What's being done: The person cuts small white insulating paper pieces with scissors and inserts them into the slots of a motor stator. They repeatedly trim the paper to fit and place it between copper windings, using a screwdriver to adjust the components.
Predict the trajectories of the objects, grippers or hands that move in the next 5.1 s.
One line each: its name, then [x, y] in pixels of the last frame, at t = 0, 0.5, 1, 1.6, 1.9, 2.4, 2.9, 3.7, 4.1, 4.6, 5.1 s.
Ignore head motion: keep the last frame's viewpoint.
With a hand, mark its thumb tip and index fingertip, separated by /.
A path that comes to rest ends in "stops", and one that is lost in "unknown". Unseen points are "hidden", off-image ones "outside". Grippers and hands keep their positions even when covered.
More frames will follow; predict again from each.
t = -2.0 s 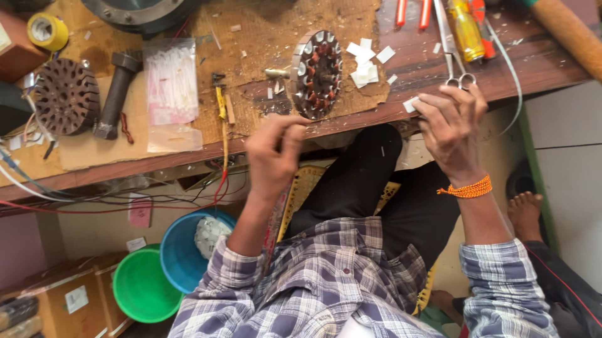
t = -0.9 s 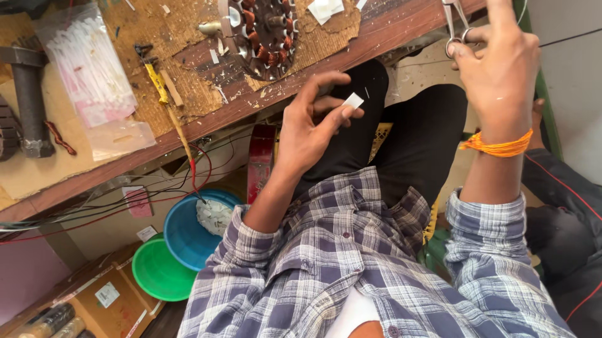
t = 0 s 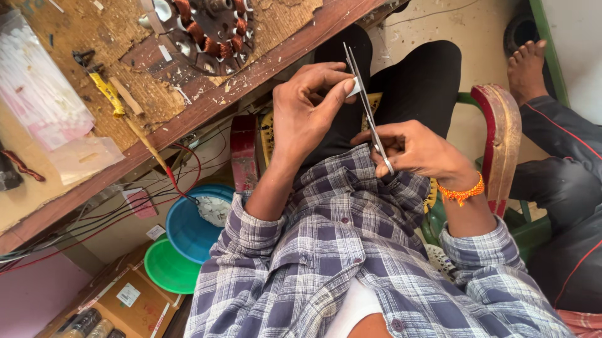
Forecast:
steel scissors: [368, 109] [371, 108] [372, 104] outside outside stops
motor stator with copper windings and shaft: [205, 23] [205, 23] [205, 23] [205, 23] [205, 23] [205, 23] [205, 23] [205, 23] outside outside outside
small white insulating paper piece: [354, 86] [357, 83] [360, 86] [345, 87] [339, 84] [351, 79] [328, 110] [311, 72] [219, 8] outside outside
left hand: [346, 83]/[349, 77] [350, 80]/[354, 76] [355, 80]/[357, 81] [340, 87]/[341, 85] [332, 86]/[333, 84] [349, 82]/[348, 83] [336, 126]/[314, 124] [258, 71]/[246, 64] [231, 21]/outside [227, 5]/outside [237, 2]/outside
right hand: [373, 173]/[355, 142] [378, 174]/[360, 142] [380, 165]/[370, 148] outside outside [358, 78]/[358, 67] [338, 100]/[337, 95] [318, 78]/[327, 73] [225, 6]/[223, 2] outside outside

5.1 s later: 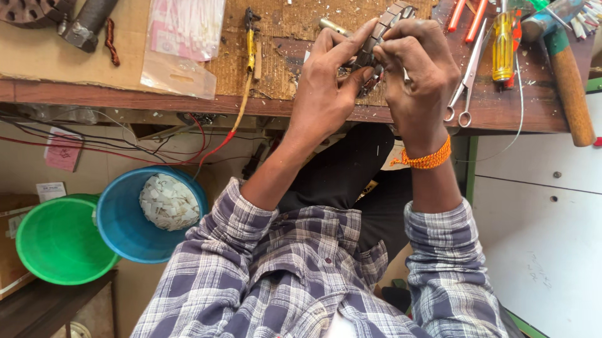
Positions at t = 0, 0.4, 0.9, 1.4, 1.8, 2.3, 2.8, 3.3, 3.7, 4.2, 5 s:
steel scissors: [468, 75] [468, 75] [468, 75] [468, 75] [468, 75] [468, 75] [468, 75] [450, 117] [403, 184] [388, 183] [386, 187]
motor stator with copper windings and shaft: [378, 45] [384, 46] [381, 57] [383, 55] [380, 52] [393, 54] stops
small white insulating paper piece: hidden hidden [421, 59] [430, 99] [423, 120] [422, 149] [423, 164] [404, 162] [401, 154] [399, 158] [395, 165]
left hand: [371, 75]/[374, 19] [373, 72]/[363, 28] [361, 54]/[346, 40] [361, 73]/[341, 34] [358, 61]/[351, 44] [401, 136]/[412, 113] [409, 167]/[430, 156] [398, 160]/[400, 156] [396, 152]/[396, 150] [394, 155]/[395, 155] [394, 159]/[391, 161]
right hand: [376, 44]/[384, 49] [388, 71]/[392, 56] [438, 67]/[431, 55] [409, 142]/[439, 99] [420, 129]/[428, 118] [426, 150]/[441, 134] [452, 145]/[460, 142] [430, 158]/[465, 127] [376, 232]/[372, 203] [366, 236]/[359, 206] [366, 234]/[362, 217]

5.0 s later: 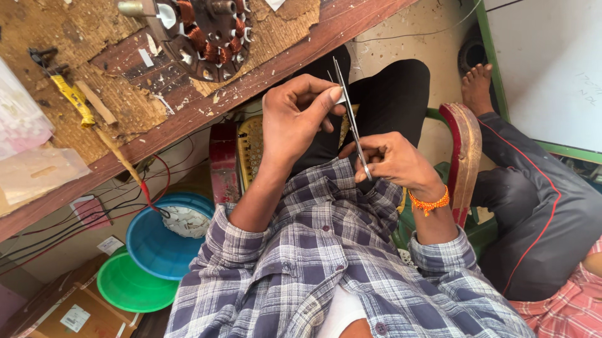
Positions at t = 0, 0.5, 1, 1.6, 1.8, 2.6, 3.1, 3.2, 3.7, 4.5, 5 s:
steel scissors: [351, 117] [430, 24] outside stops
motor stator with copper windings and shaft: [199, 28] [199, 28] [199, 28] [199, 28] [199, 28] [199, 28] [199, 28] [199, 28] [199, 28] outside [183, 18]
small white insulating paper piece: [340, 97] [341, 80] [346, 104] [353, 90] [358, 94] [336, 126] [341, 115] [350, 100] [255, 73] outside hidden
left hand: [336, 89]/[338, 90] [335, 83]/[337, 79] [340, 100]/[342, 98] [344, 89]/[342, 92] [350, 94]/[350, 94] [336, 135]/[318, 134] [321, 120]/[320, 119] [270, 107]/[274, 106] [227, 76]/[142, 42] [205, 37]/outside outside
right hand: [355, 175]/[346, 157] [411, 86]/[434, 33] outside [359, 91]/[357, 71] [365, 97]/[363, 81] [343, 134]/[337, 111] [350, 114]/[351, 114] [358, 103]/[362, 102] [265, 71]/[267, 67] [184, 0]/outside [262, 3]/outside

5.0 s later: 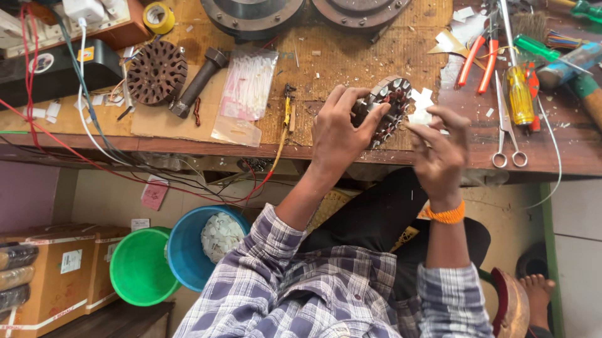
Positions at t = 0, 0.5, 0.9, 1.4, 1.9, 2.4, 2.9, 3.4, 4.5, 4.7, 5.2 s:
motor stator with copper windings and shaft: [384, 113] [384, 117] [384, 114] [391, 119] [410, 136] [421, 157] [412, 139] [408, 121] [409, 112] stops
green-handled screwdriver: [540, 50] hidden hidden hidden hidden hidden hidden [571, 94] [448, 122] [439, 108] [439, 117]
left hand: [384, 108]/[368, 93] [369, 109]/[359, 94] [371, 101]/[362, 85] [374, 116]/[370, 97] [394, 146]/[388, 131] [412, 184]/[410, 167] [397, 153]/[409, 132] [406, 138]/[408, 109] [397, 120]/[402, 89] [396, 118]/[400, 86] [414, 113]/[405, 90]
right hand: [410, 130]/[411, 121] [518, 182]/[514, 175] [593, 198]/[574, 193] [535, 189]/[530, 192] [539, 213]/[533, 210] [560, 177]/[554, 177] [539, 105]/[553, 105] [575, 93]/[591, 84] [425, 119]/[447, 113] [416, 106]/[435, 100] [416, 113]/[436, 104]

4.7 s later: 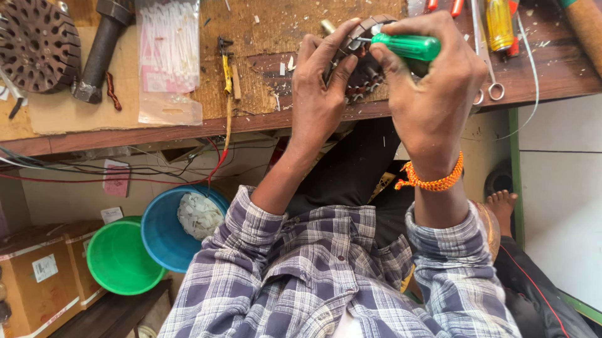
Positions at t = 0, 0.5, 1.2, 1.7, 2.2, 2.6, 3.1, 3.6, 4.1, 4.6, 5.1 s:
steel scissors: [481, 47] [481, 47] [481, 47] [481, 47] [481, 47] [481, 47] [481, 47] [481, 47] [474, 106] [404, 188] [393, 194]
motor stator with copper windings and shaft: [359, 58] [366, 55] [370, 56] [367, 64] [333, 61] [322, 47] [321, 68] stops
green-handled screwdriver: [401, 45] [404, 58] [441, 85] [473, 38] [449, 47] stops
small white insulating paper piece: hidden hidden hidden hidden hidden [390, 35] [406, 115] [380, 162] [397, 157] [394, 167] [393, 171]
left hand: [354, 60]/[352, 18] [373, 51]/[360, 23] [369, 54]/[356, 21] [347, 36]/[344, 30] [318, 45]/[306, 31] [309, 36]/[293, 22] [345, 102]/[351, 84] [374, 158]/[370, 154] [393, 155]/[396, 154] [392, 163]/[393, 162] [392, 166]/[392, 167]
right hand: [372, 46]/[394, 34] [373, 55]/[397, 40] [413, 82]/[439, 62] [455, 31]/[468, 15] [404, 48]/[404, 40] [385, 35]/[384, 15] [408, 97]/[404, 94] [456, 113]/[454, 104] [464, 142]/[505, 109] [384, 241]/[374, 213] [380, 240]/[371, 220]

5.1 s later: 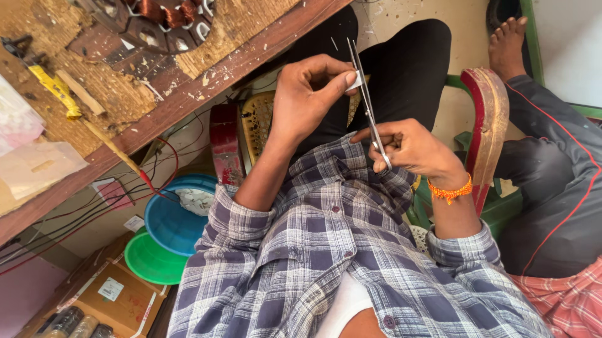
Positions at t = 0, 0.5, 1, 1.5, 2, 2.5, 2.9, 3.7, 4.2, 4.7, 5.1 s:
steel scissors: [368, 105] [370, 106] [404, 64] outside outside stops
small white insulating paper piece: [355, 81] [356, 85] [350, 61] [347, 69] [331, 71] [339, 89] [355, 106] [348, 125] [332, 115] [339, 110] [338, 113]
left hand: [351, 76]/[353, 74] [356, 78]/[356, 82] [347, 56]/[348, 53] [349, 63]/[345, 63] [322, 63]/[318, 67] [334, 83]/[325, 82] [344, 101]/[340, 98] [333, 128]/[339, 115] [323, 111]/[315, 103] [323, 94]/[315, 97] [324, 108]/[316, 110]
right hand: [371, 161]/[355, 141] [373, 169]/[361, 145] [402, 129]/[386, 108] outside [337, 64]/[336, 44] [350, 90]/[349, 78] [364, 117]/[371, 100] [365, 131]/[363, 128] [349, 130]/[350, 122] [350, 139]/[353, 125] [347, 139]/[350, 130]

